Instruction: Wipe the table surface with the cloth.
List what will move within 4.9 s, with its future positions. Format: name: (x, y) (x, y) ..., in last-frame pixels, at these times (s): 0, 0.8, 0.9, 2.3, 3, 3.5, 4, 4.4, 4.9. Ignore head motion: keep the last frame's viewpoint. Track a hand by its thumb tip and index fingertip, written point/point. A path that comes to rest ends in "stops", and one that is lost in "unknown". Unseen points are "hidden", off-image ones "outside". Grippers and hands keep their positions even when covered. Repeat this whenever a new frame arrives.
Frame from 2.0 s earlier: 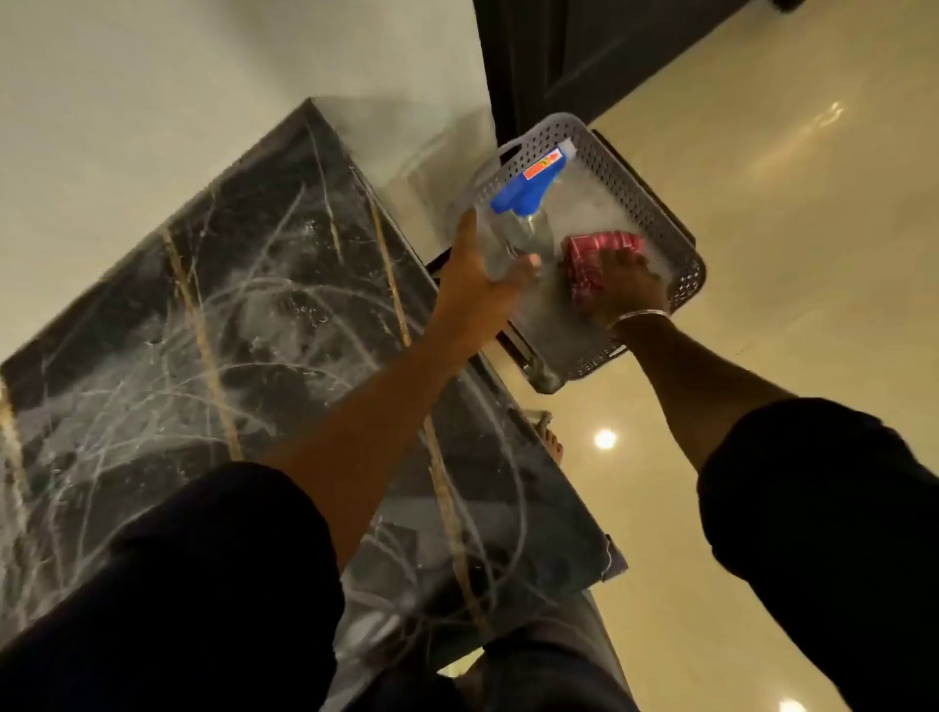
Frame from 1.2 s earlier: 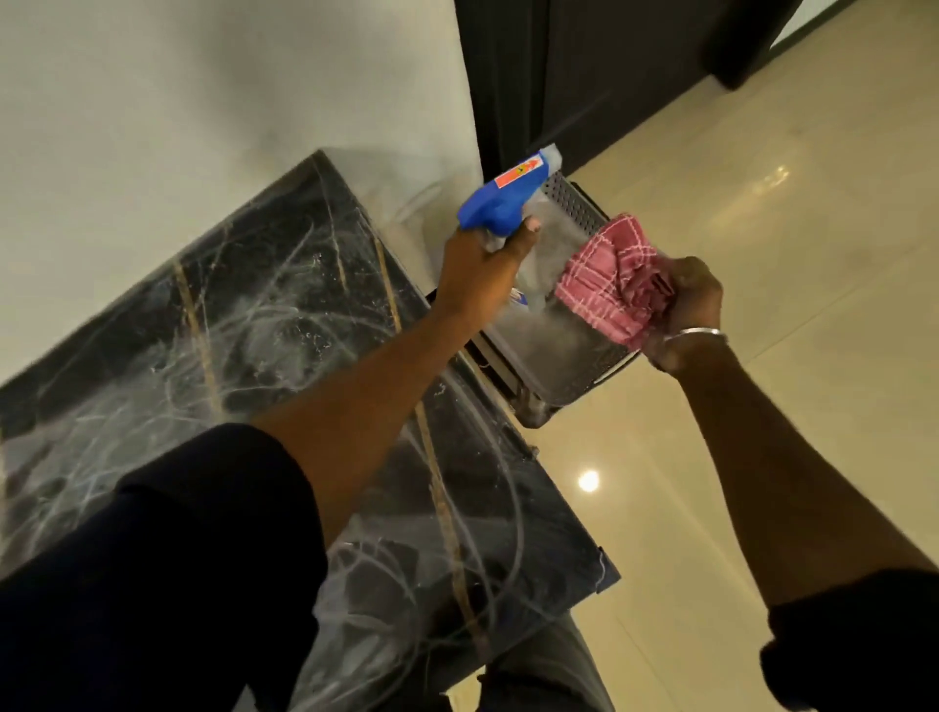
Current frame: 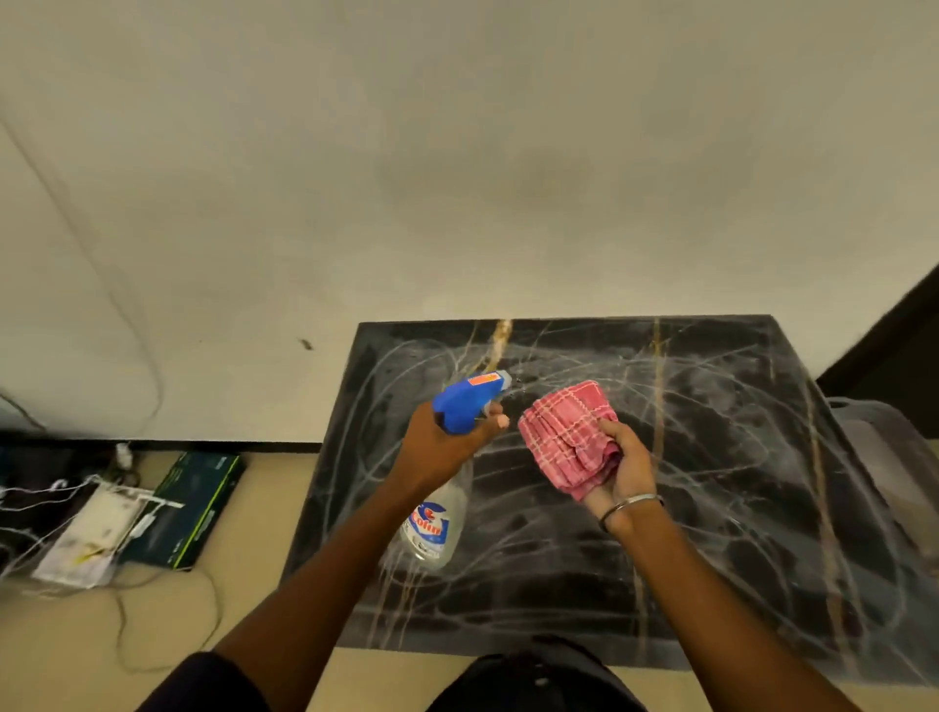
clear spray bottle with blue nozzle: (448, 470) (368, 443) (355, 433) (261, 361) (262, 379) (268, 394) (256, 419) (246, 420) (226, 435)
pink checked cloth: (569, 436) (477, 388) (462, 385) (409, 328) (423, 339) (391, 361) (328, 372) (429, 374) (353, 399)
left hand: (500, 416)/(492, 411) (423, 386)/(413, 388) (413, 381)/(403, 380) (296, 332)/(291, 340) (302, 352)/(289, 358) (307, 364)/(295, 372) (300, 383)/(292, 391) (292, 387)/(286, 399) (277, 401)/(265, 408)
right hand: (597, 422)/(575, 419) (497, 372)/(483, 375) (479, 371)/(468, 374) (407, 346)/(419, 322) (415, 367)/(430, 340) (394, 386)/(401, 359) (325, 397)/(333, 375) (425, 395)/(440, 382) (356, 419)/(362, 399)

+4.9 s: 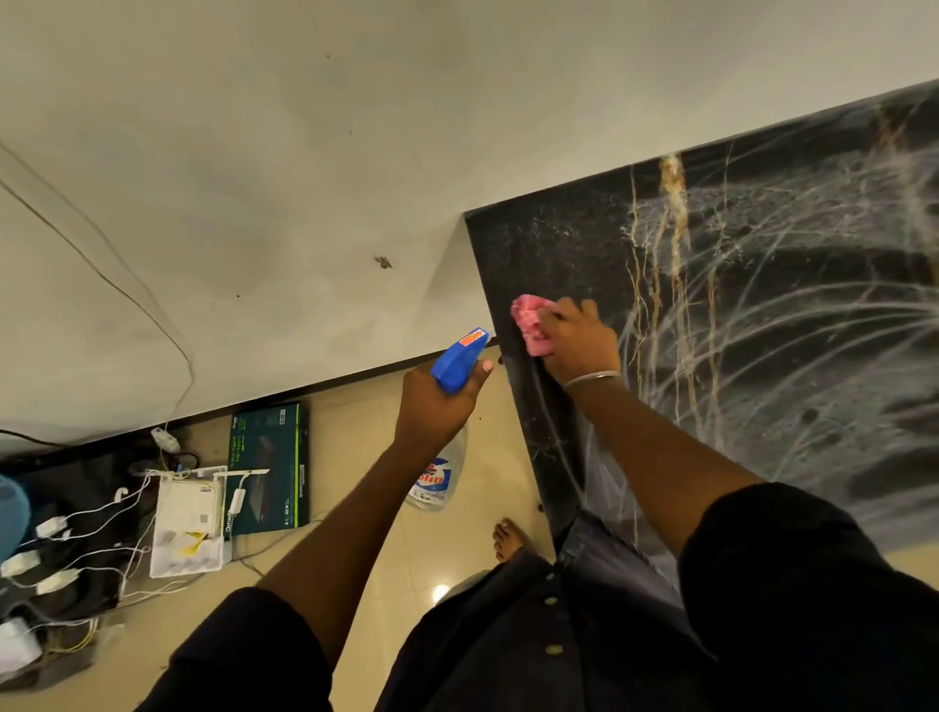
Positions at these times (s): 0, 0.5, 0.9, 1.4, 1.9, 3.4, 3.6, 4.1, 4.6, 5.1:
clear spray bottle with blue nozzle: (445, 429) (445, 447) (455, 472) (462, 496) (503, 512) (482, 582) (490, 585) (504, 599) (509, 610) (505, 624)
pink checked cloth: (534, 323) (497, 358) (643, 340) (524, 414) (562, 404) (585, 435) (522, 460) (671, 431) (596, 476) (569, 498)
left hand: (484, 363)/(469, 376) (485, 381)/(471, 389) (496, 405)/(481, 418) (500, 427)/(484, 439) (533, 440)/(517, 454) (519, 513)/(504, 522) (527, 518)/(510, 519) (542, 529)/(526, 541) (547, 541)/(531, 553) (543, 551)/(528, 564)
right hand: (551, 348)/(545, 319) (496, 389)/(496, 356) (665, 375)/(661, 339) (541, 439)/(535, 405) (580, 435)/(576, 392) (599, 471)/(603, 434) (536, 502)/(531, 457) (681, 476)/(685, 437) (619, 515)/(614, 470) (584, 537)/(585, 495)

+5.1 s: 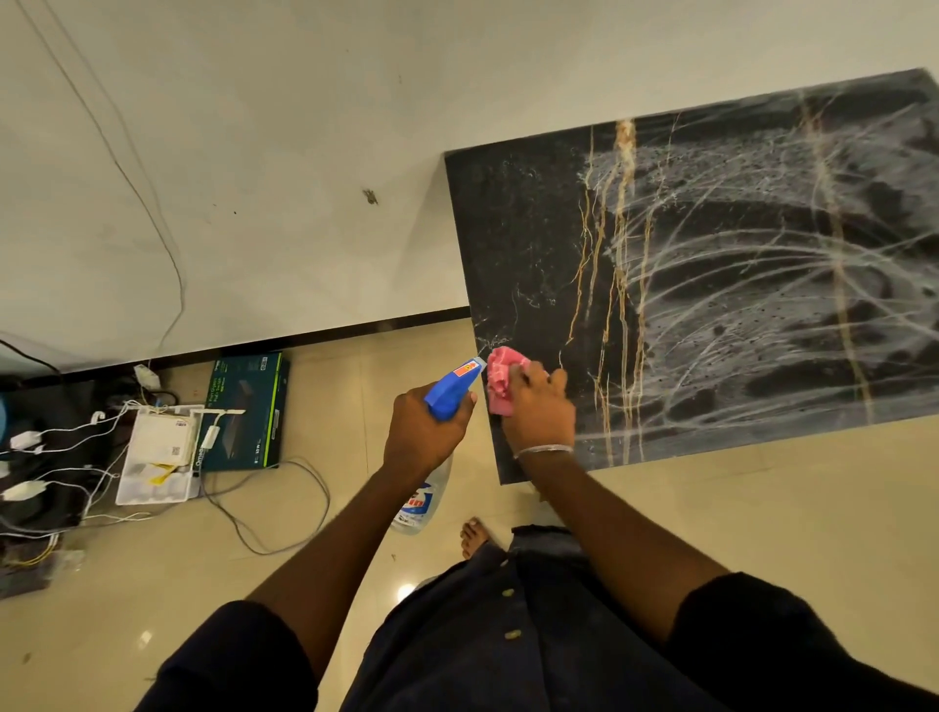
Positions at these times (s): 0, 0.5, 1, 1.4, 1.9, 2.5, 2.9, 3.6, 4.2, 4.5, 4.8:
clear spray bottle with blue nozzle: (431, 449) (436, 460) (440, 464) (446, 465) (465, 451) (487, 440) (499, 435) (514, 425) (534, 398) (532, 392) (525, 383)
pink checked cloth: (505, 377) (587, 380) (521, 441) (523, 439) (659, 417) (631, 411) (593, 401) (595, 381) (649, 339) (591, 346) (678, 303)
left hand: (471, 393)/(457, 403) (477, 402)/(463, 411) (482, 407)/(468, 418) (491, 409)/(477, 417) (517, 399)/(499, 399) (541, 388)/(524, 390) (552, 383)/(536, 388) (561, 373)/(547, 378) (578, 346)/(566, 350) (574, 339)/(561, 340) (568, 326)/(552, 328)
right hand: (514, 411)/(519, 377) (600, 412)/(605, 380) (540, 483)/(536, 437) (537, 493)/(538, 440) (672, 465)/(677, 425) (644, 458)/(645, 418) (603, 438)/(604, 398) (605, 425)/(609, 385) (657, 382)/(664, 349) (604, 380)/(605, 346) (694, 342)/(695, 314)

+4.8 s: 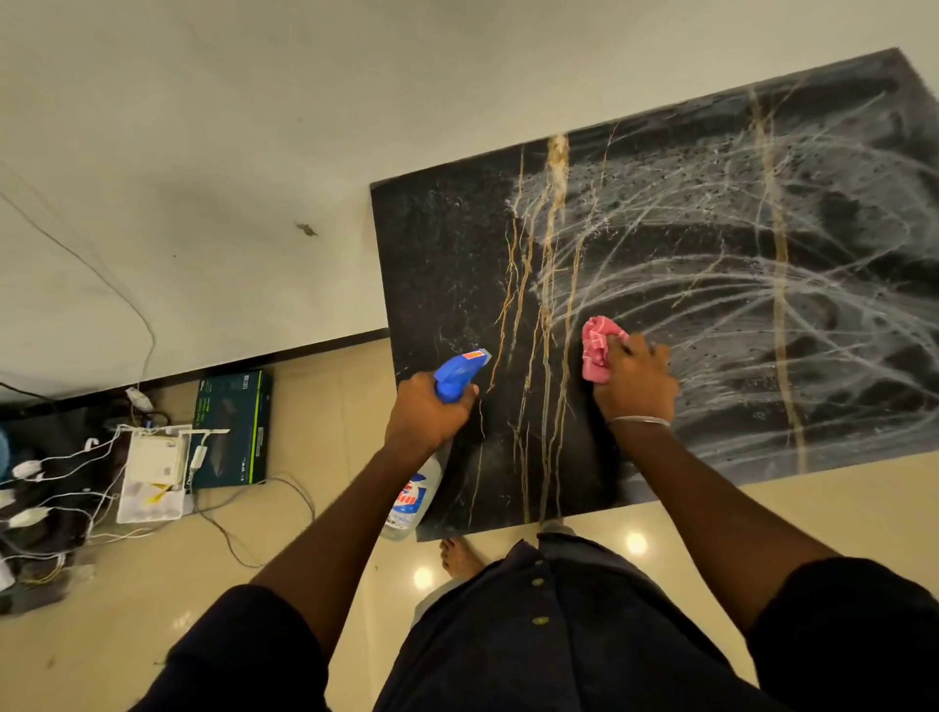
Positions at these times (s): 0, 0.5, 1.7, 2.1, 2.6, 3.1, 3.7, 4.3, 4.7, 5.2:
clear spray bottle with blue nozzle: (427, 449) (425, 434) (460, 411) (441, 412) (409, 382) (411, 350) (418, 321) (421, 298) (419, 288) (426, 297)
pink checked cloth: (600, 346) (550, 350) (584, 344) (599, 270) (544, 283) (464, 280) (490, 233) (535, 185) (513, 174) (474, 200)
left hand: (471, 387)/(458, 387) (467, 373)/(452, 373) (516, 356)/(488, 348) (487, 346)/(468, 340) (450, 319)/(434, 318) (454, 292)/(441, 287) (460, 263)/(447, 259) (460, 244)/(447, 241) (458, 231)/(445, 228) (469, 236)/(454, 233)
right hand: (616, 389)/(618, 357) (571, 380)/(566, 345) (580, 350)/(570, 342) (597, 301)/(607, 275) (556, 317)/(553, 277) (481, 310)/(472, 270) (500, 264)/(503, 222) (534, 217)/(551, 176) (517, 200)/(522, 170) (491, 234)/(484, 192)

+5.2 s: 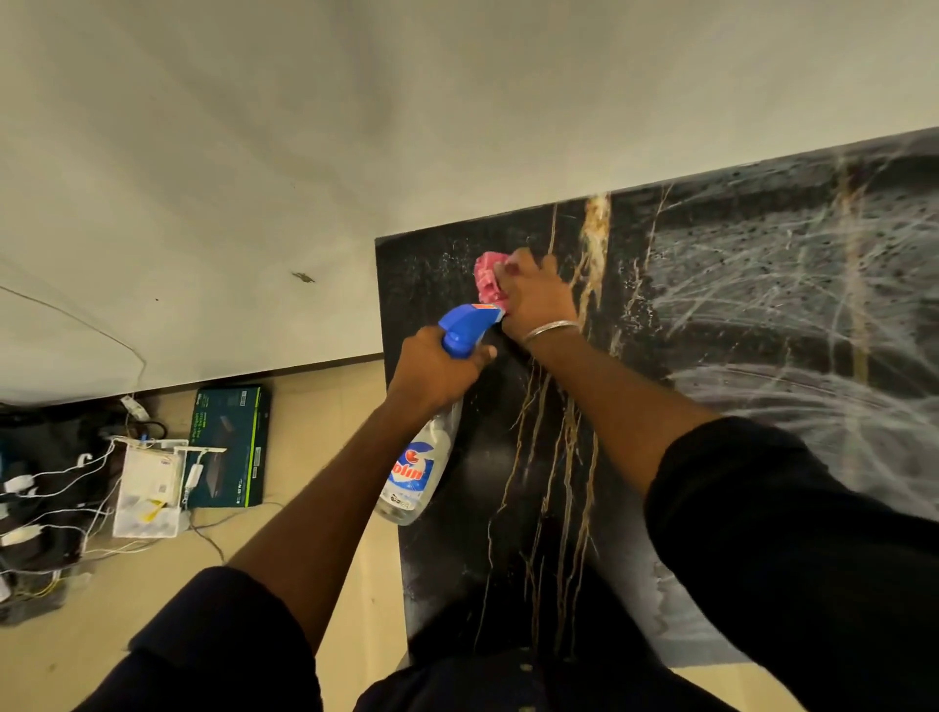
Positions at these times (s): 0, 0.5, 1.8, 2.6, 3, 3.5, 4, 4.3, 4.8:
clear spray bottle with blue nozzle: (431, 418) (475, 476) (472, 574) (566, 613) (546, 652) (540, 693) outside outside outside
pink checked cloth: (493, 277) (653, 288) (701, 423) (739, 473) (598, 540) (711, 534) (733, 568) (627, 607) (735, 621)
left hand: (487, 347)/(468, 337) (539, 397)/(521, 390) (542, 502)/(528, 494) (624, 534)/(610, 518) (606, 570)/(590, 541) (603, 611)/(589, 596) (607, 638)/(589, 617) (616, 650)/(596, 620) (630, 655)/(606, 633)
right hand: (511, 319)/(506, 267) (655, 335)/(669, 281) (713, 473)/(718, 410) (753, 525)/(767, 468) (609, 594)/(611, 533) (707, 582)/(736, 532) (726, 611)/(757, 561) (628, 650)/(650, 596) (737, 684)/(760, 624)

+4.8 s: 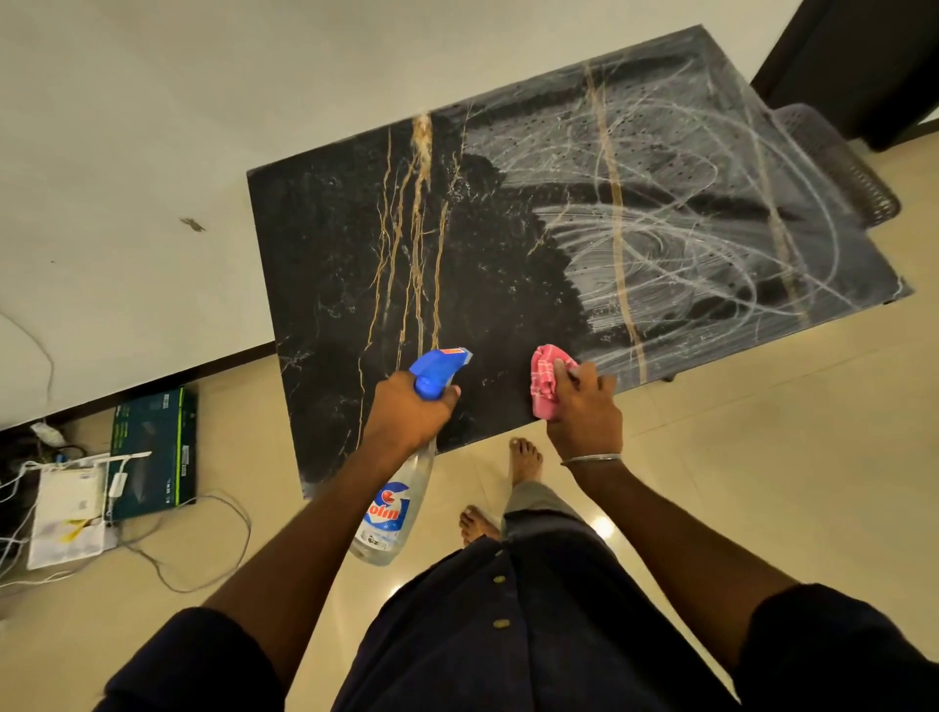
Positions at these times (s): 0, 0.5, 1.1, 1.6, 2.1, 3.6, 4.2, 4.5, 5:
clear spray bottle with blue nozzle: (405, 460) (414, 463) (421, 458) (439, 448) (438, 437) (449, 330) (417, 315) (411, 303) (409, 292)
pink checked cloth: (550, 379) (526, 396) (529, 388) (551, 383) (615, 364) (513, 312) (493, 292) (584, 241) (467, 282)
left hand: (451, 385)/(437, 382) (468, 389)/(449, 390) (482, 392)/(465, 378) (511, 390)/(492, 372) (497, 373)/(479, 374) (486, 265)/(475, 262) (461, 257)/(451, 255) (451, 244)/(443, 242) (449, 231)/(442, 221)
right hand: (561, 428)/(567, 374) (545, 437)/(544, 389) (517, 388)/(520, 376) (549, 383)/(532, 373) (616, 408)/(628, 355) (501, 341)/(525, 307) (500, 328)/(506, 284) (581, 270)/(599, 236) (484, 309)/(476, 270)

